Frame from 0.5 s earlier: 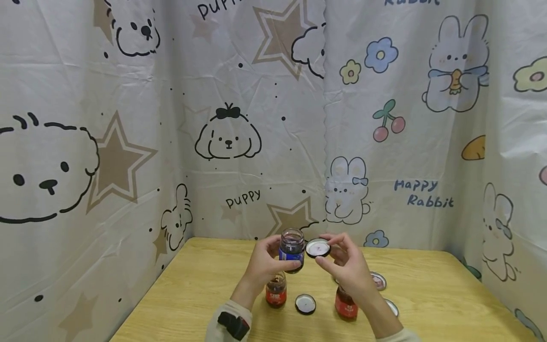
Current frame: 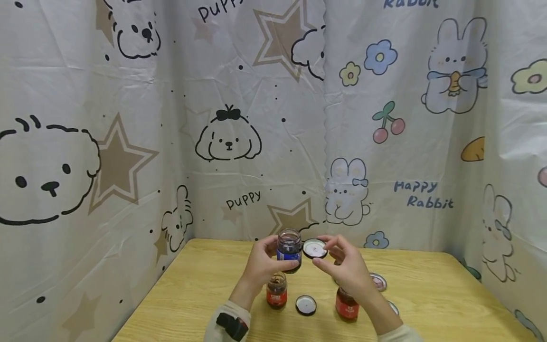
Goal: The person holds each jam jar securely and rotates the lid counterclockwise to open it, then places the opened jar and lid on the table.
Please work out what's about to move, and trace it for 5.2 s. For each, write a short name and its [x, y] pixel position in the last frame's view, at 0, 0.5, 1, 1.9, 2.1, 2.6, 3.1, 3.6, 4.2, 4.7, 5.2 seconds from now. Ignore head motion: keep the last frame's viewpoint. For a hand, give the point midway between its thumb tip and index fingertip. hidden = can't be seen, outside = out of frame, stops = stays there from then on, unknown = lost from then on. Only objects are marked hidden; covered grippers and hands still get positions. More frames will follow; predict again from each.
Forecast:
jam jar with blue label: [290, 251] [282, 243] [279, 242] [276, 253] [275, 257] [275, 262] [274, 262] [275, 262] stops
black jar lid with white inside: [315, 249] [312, 238] [307, 237] [304, 252] [304, 258] [304, 271] stops
left hand: [294, 248] [287, 241] [283, 239] [279, 251] [279, 255] [277, 262] [277, 263] [276, 262] [278, 260] stops
right hand: [317, 252] [314, 244] [307, 241] [302, 253] [302, 259] [302, 269] [301, 271] [301, 271] [302, 269] [298, 264] [297, 265]

